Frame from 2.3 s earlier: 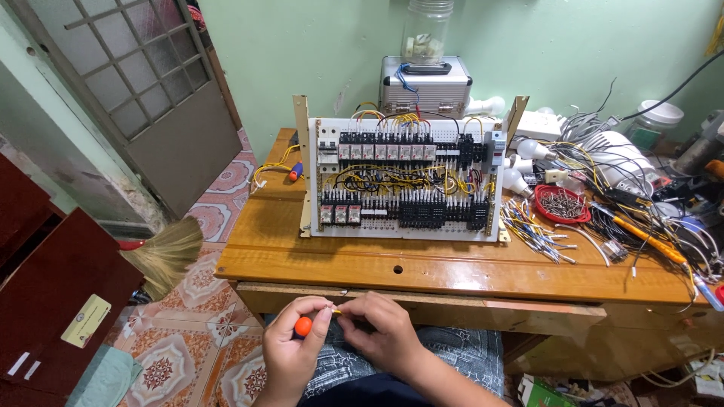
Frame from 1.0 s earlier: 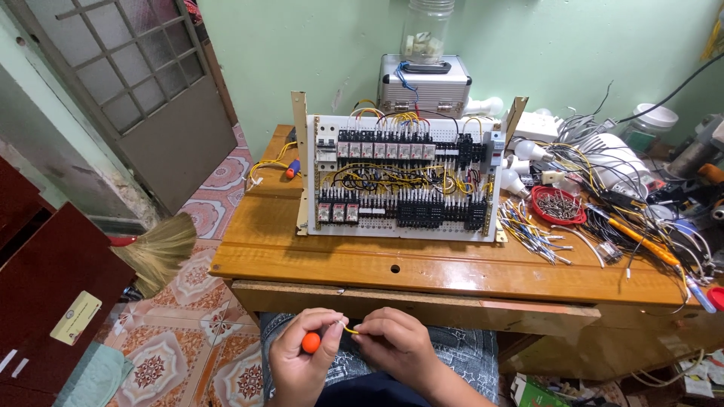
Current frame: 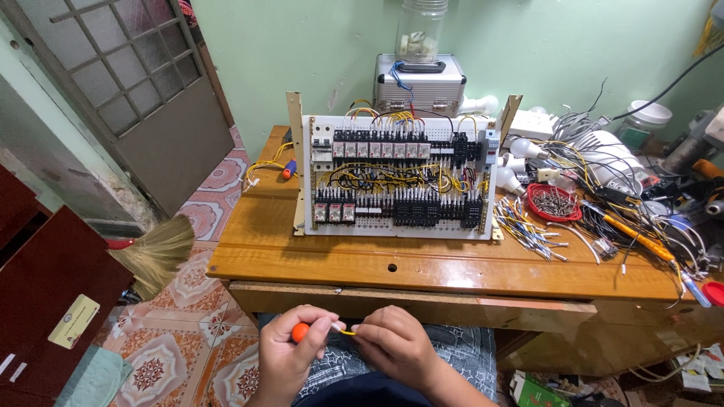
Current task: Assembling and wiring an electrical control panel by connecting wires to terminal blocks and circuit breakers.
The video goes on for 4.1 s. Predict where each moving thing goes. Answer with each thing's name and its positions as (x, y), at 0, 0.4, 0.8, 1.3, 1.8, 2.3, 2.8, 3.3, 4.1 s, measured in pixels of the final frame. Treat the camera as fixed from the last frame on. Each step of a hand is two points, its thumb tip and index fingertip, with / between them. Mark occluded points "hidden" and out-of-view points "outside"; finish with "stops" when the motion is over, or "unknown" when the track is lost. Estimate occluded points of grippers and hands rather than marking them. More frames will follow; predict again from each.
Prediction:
orange and blue screwdriver: (301, 332) (301, 338) (298, 337) (284, 317) (272, 314) (288, 271) (302, 239) (297, 242) (277, 268)
short yellow wire with white ends: (348, 333) (353, 326) (351, 325) (521, 218) hidden hidden hidden hidden hidden
left hand: (328, 319)/(337, 321) (327, 324)/(329, 331) (320, 320)/(329, 324) (299, 303)/(301, 290) (271, 304)/(266, 281) (290, 241)/(284, 225) (315, 243)/(302, 212) (311, 239)/(299, 216) (294, 267)/(276, 260)
right hand: (357, 339)/(356, 330) (367, 325)/(368, 319) (361, 322)/(370, 328) (522, 220)/(520, 222) (537, 221)/(535, 223) (462, 219)/(481, 197) (458, 230)/(482, 199) (460, 233)/(483, 201) (454, 236)/(485, 204)

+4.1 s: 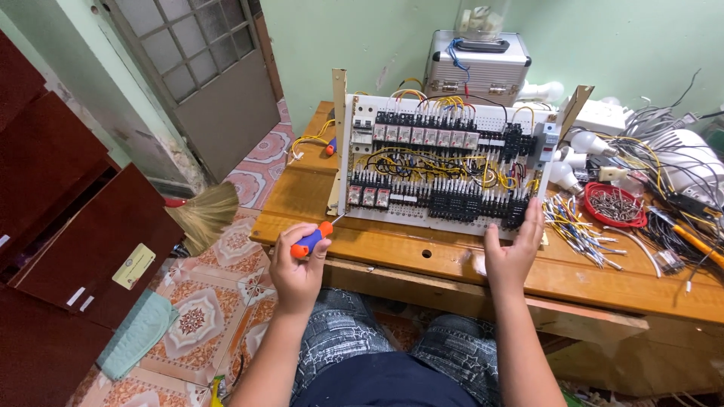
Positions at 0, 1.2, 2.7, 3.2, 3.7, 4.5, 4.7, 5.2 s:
orange and blue screwdriver: (313, 239) (333, 225) stops
left hand: (329, 239)/(313, 230) (341, 235)/(325, 214) (326, 237)/(311, 220) (331, 240)/(312, 221) (327, 238)/(309, 218) (323, 240)/(305, 215) (323, 240)/(312, 219) (331, 237)/(322, 221)

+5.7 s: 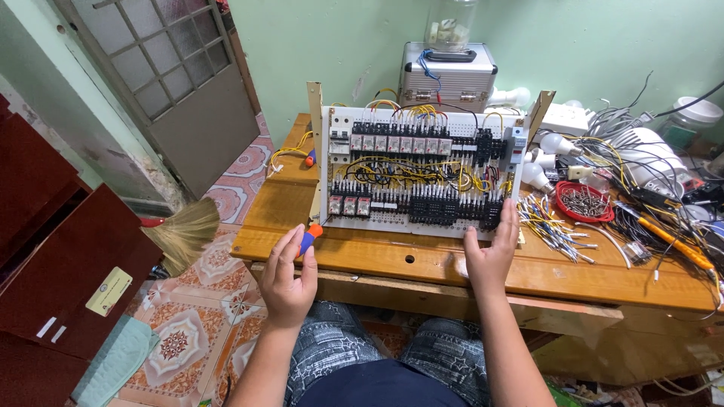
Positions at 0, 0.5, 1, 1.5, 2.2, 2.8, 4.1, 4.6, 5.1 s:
left hand: (310, 249)/(302, 232) (309, 249)/(299, 229) (306, 248)/(285, 231) (303, 251)/(292, 230) (290, 247)/(278, 225) (320, 255)/(318, 243) (307, 249)/(299, 235) (311, 251)/(304, 239) (317, 248)/(311, 231)

